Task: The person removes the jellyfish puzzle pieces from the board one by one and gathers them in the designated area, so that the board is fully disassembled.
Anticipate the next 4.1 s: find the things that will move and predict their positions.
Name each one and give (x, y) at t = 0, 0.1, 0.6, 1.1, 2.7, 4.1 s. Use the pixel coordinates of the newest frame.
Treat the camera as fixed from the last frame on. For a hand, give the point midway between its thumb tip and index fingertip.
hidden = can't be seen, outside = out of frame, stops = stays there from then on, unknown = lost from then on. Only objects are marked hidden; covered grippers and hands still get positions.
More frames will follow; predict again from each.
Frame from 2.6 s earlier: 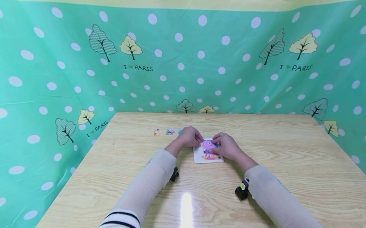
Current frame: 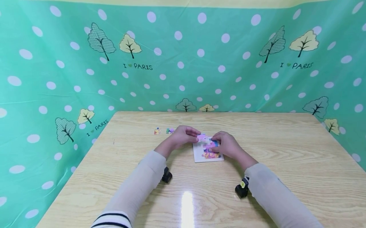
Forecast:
pink puzzle piece with jellyfish eyes: (202, 137) (201, 136) (195, 136) (188, 136) (158, 138) (154, 141)
left hand: (197, 138) (196, 137) (191, 137) (183, 136) (152, 138) (154, 137)

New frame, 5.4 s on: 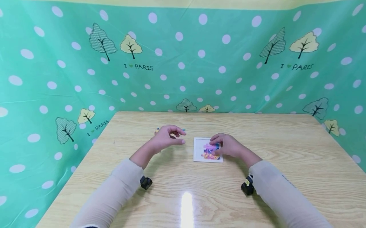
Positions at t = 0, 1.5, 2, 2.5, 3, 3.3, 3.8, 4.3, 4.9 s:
pink and purple tentacle puzzle piece: (208, 149) (208, 149) (208, 149) (209, 149) (208, 149) (207, 148) (208, 148) (207, 145) (198, 142)
left hand: (183, 139) (203, 151) (203, 152) (206, 150) (205, 150) (204, 149) (205, 149) (202, 147) (195, 143)

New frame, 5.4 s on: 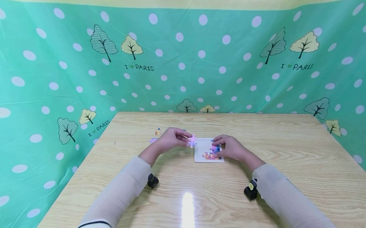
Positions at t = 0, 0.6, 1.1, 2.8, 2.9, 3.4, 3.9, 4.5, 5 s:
pink and purple tentacle puzzle piece: (192, 142) (180, 142) (170, 144) hidden hidden hidden hidden (168, 142) (168, 142)
left hand: (189, 143) (176, 143) (166, 145) (170, 139) (171, 139) (180, 140) (188, 140) (199, 148) (205, 159)

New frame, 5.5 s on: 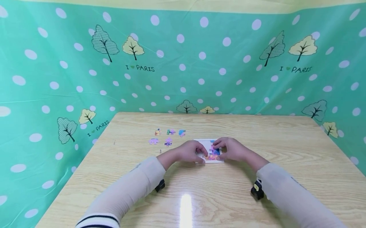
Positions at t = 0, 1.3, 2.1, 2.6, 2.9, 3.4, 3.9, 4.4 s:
orange and pink puzzle piece: (209, 157) (208, 156) (200, 148) (193, 147) (186, 146) (180, 144) stops
left hand: (205, 161) (204, 158) (196, 148) (189, 147) (182, 146) (176, 143) (175, 141) (174, 141)

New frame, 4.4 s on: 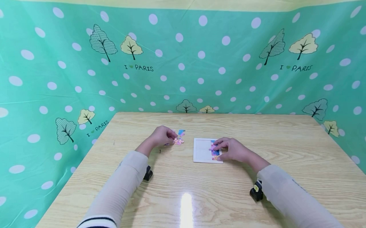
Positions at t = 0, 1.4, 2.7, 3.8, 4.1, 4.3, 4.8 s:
left hand: (173, 141) (179, 137) (203, 134) (210, 147) stops

